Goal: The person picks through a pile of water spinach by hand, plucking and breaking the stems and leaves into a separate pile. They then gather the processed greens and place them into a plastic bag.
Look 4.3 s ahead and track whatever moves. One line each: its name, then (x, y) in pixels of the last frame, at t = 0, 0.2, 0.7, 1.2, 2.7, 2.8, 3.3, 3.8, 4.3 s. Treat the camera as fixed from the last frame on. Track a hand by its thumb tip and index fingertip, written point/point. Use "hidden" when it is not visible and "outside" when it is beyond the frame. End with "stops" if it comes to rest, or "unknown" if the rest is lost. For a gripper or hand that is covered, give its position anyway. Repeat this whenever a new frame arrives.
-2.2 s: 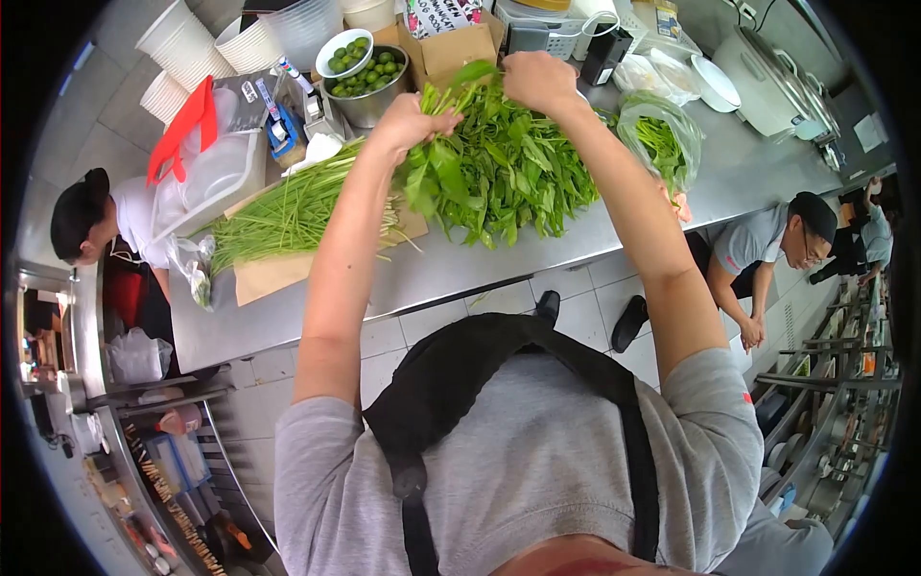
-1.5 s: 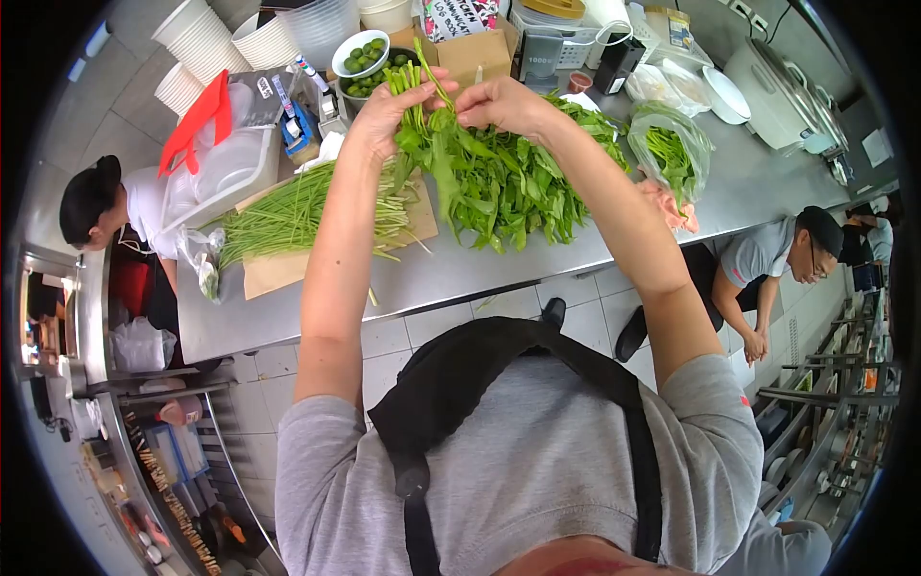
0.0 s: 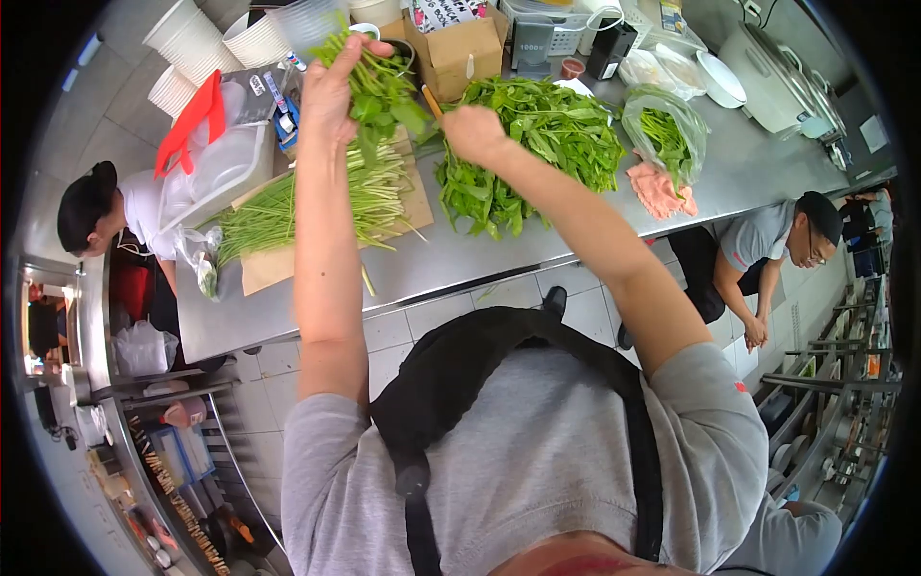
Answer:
bunch of water spinach: (374, 89) (380, 113) (444, 115) (436, 99) (377, 92) (370, 91) (376, 111) (392, 130) (390, 115)
left hand: (358, 35)/(371, 35) (360, 44)/(376, 45) (454, 69)/(450, 64) (459, 54)/(449, 51) (359, 38)/(368, 39) (344, 40)/(355, 40) (367, 53)/(371, 55) (393, 72)/(402, 71) (411, 70)/(414, 67)
right hand: (458, 129)/(459, 127) (466, 130)/(467, 125) (479, 76)/(477, 75) (470, 41)/(474, 39) (460, 70)/(455, 68) (464, 89)/(461, 88) (456, 137)/(456, 132) (460, 135)/(463, 129) (463, 60)/(466, 59)

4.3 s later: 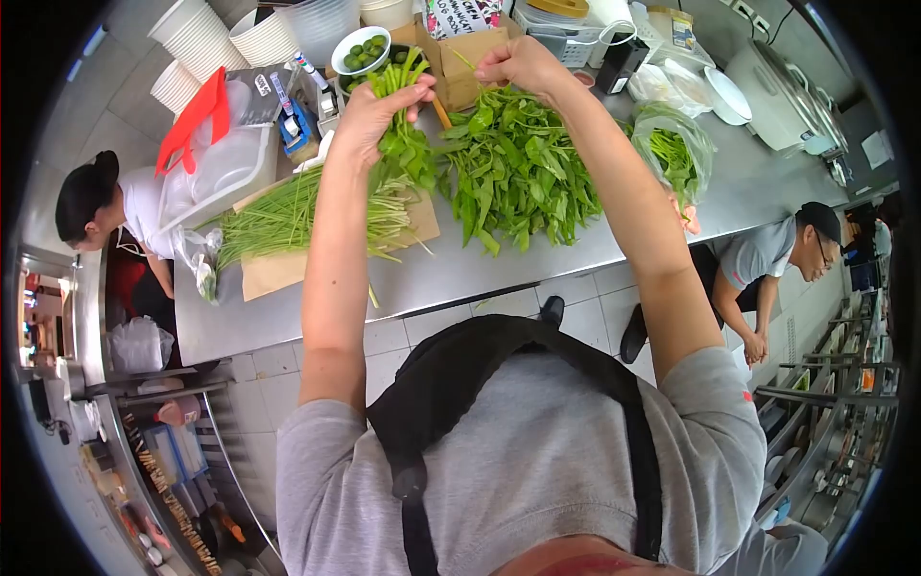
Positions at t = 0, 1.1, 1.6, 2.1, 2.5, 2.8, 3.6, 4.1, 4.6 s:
bunch of water spinach: (403, 127) (421, 109) (427, 111) (445, 115) (440, 115) (449, 119) (485, 125) (570, 109) (633, 114)
left hand: (427, 82)/(429, 78) (422, 52)/(417, 49) (418, 52)/(419, 51) (444, 53)/(440, 51) (433, 57)/(428, 56) (451, 60)/(445, 59) (486, 46)/(499, 47) (476, 51)/(486, 46) (542, 118)/(535, 114)
right hand: (478, 72)/(481, 72) (466, 86)/(468, 84) (485, 73)/(484, 69) (462, 53)/(462, 55) (483, 65)/(483, 63) (479, 52)/(480, 50) (482, 88)/(483, 90) (584, 65)/(567, 68) (649, 76)/(633, 77)

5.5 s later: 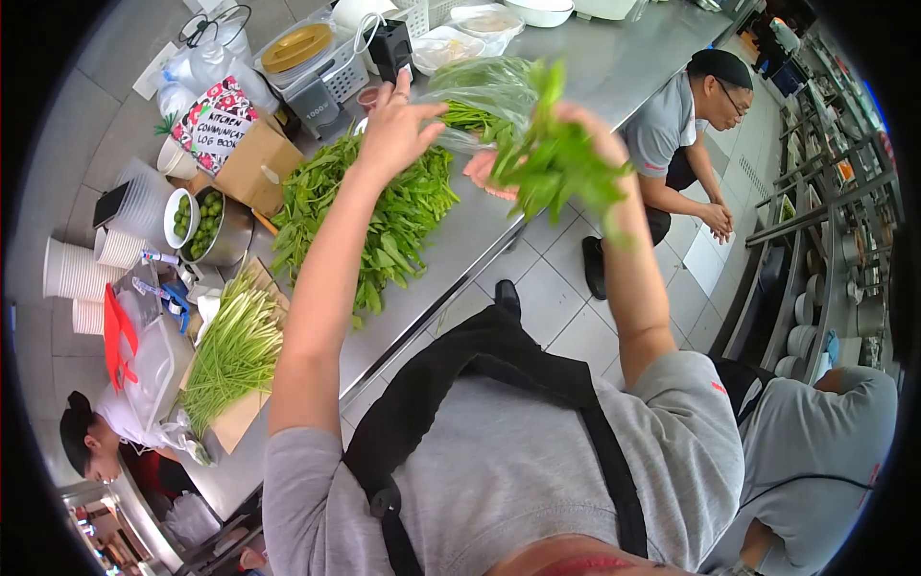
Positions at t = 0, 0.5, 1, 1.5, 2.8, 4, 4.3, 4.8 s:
bunch of water spinach: (558, 156) (500, 124) (472, 91) (473, 102) hidden hidden hidden hidden
clear plastic bag of greens: (484, 101) (488, 93) (493, 91) (492, 91) (431, 125) stops
large pile of water spinach: (367, 216) (367, 216) (367, 216) (367, 216) (367, 216) (366, 207) (358, 212) (337, 231)
left hand: (436, 120)/(443, 100) (423, 101)/(462, 57) (434, 98)/(459, 47) (430, 105)/(457, 57) (246, 255)/(245, 234) (324, 258)/(313, 244) (319, 238)/(313, 224) (335, 241)/(333, 220)
right hand: (563, 105)/(535, 114) (506, 96)/(497, 95) (484, 81)/(484, 77) (474, 79)/(467, 62) (484, 171)/(475, 162) (395, 142)/(392, 120) (406, 150)/(398, 118) (355, 183)/(354, 179)

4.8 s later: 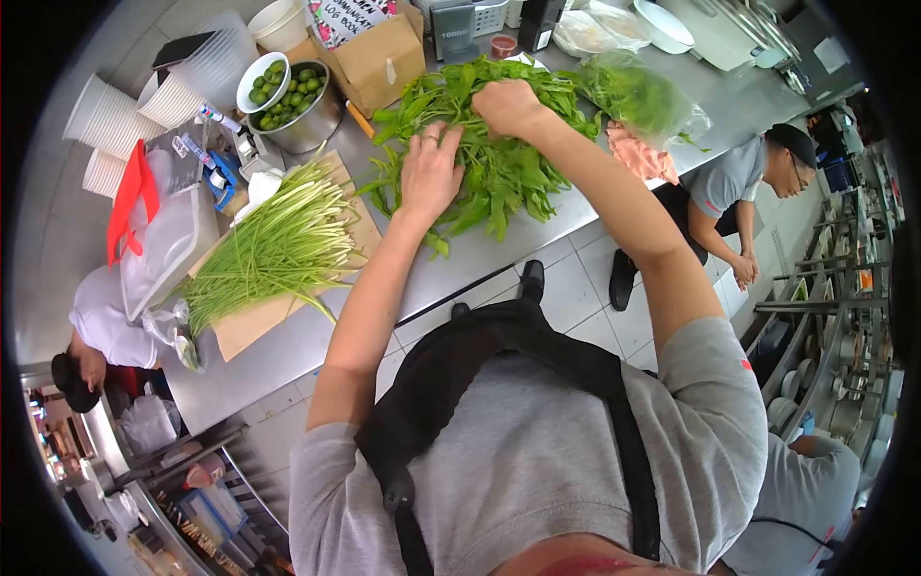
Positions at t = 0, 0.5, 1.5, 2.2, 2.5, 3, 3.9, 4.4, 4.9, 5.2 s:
bunch of water spinach: hidden (583, 54) (448, 95) (389, 109) (404, 120) (383, 119) (409, 67) (413, 69) (398, 75) (404, 82)
left hand: (457, 159)/(466, 137) (453, 168)/(463, 150) (465, 30)/(453, 30) (400, 52)/(386, 59) (416, 62)/(417, 73) (392, 54)/(399, 55) (422, 18)/(415, 24) (420, 18)/(409, 22) (390, 26)/(384, 28) (398, 38)/(404, 38)
right hand: (494, 112)/(491, 109) (562, 16)/(556, 15) (501, 20)/(497, 15) (501, 44)/(497, 35) (480, 98)/(476, 95) outside (462, 30)/(457, 29) (441, 51)/(440, 50) (483, 32)/(471, 26) (437, 51)/(425, 50)

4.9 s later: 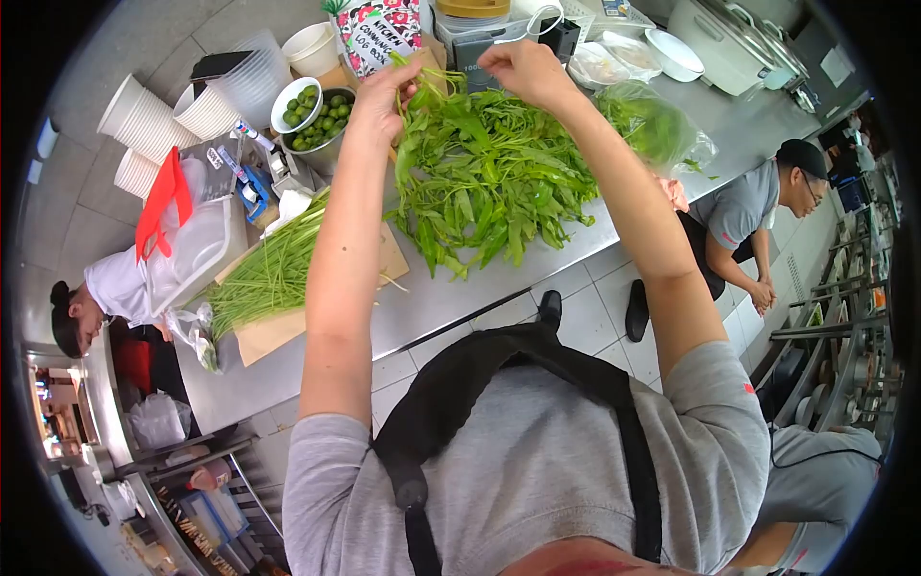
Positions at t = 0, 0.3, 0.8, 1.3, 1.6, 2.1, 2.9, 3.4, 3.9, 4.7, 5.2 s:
bunch of water spinach: (423, 107) (428, 113) (443, 125) (426, 169) (397, 184) (439, 164) (402, 184) (406, 194) (457, 113) (388, 148) (385, 171)
left hand: (416, 60)/(411, 62) (423, 72)/(429, 72) (439, 74)/(448, 81) (445, 128)/(444, 134) (389, 140)/(395, 144) (455, 115)/(457, 112) (404, 127)/(408, 135) (405, 138)/(416, 134) (468, 63)/(456, 57) (358, 92)/(358, 93) (354, 117)/(357, 113)
right hand: (500, 67)/(489, 61) (459, 85)/(447, 84) (459, 99)/(464, 93) (490, 85)/(486, 83) (509, 91)/(508, 88) (507, 111)/(508, 108) (496, 120)/(494, 115) (531, 52)/(533, 53) (473, 54)/(474, 53) (530, 123)/(527, 124) (490, 151)/(485, 152)

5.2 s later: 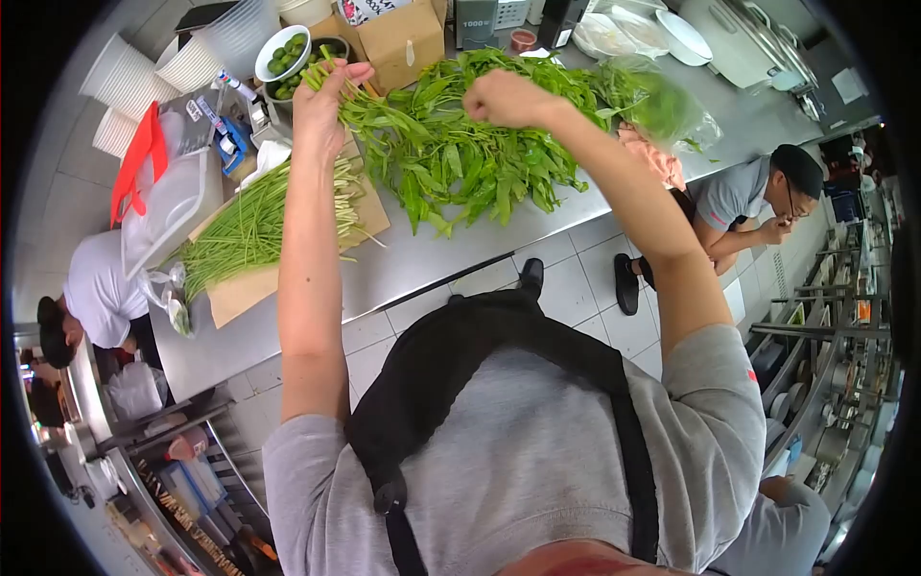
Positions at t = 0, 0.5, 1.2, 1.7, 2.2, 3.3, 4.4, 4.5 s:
bunch of water spinach: (371, 118) (389, 134) (438, 90) (436, 74) (408, 120) (405, 126) (404, 98) (399, 103)
left hand: (343, 60)/(346, 57) (364, 74)/(370, 65) (436, 17)/(447, 13) (459, 19)/(454, 15) (421, 64)/(425, 68) (398, 53)/(412, 52) (395, 39)/(403, 40) (385, 46)/(392, 47)
right hand: (486, 105)/(481, 106) (496, 114)/(493, 109) outside/(520, 2) (450, 6)/(455, 10) (435, 47)/(436, 38) outside (479, 72)/(475, 72) (508, 61)/(507, 59)

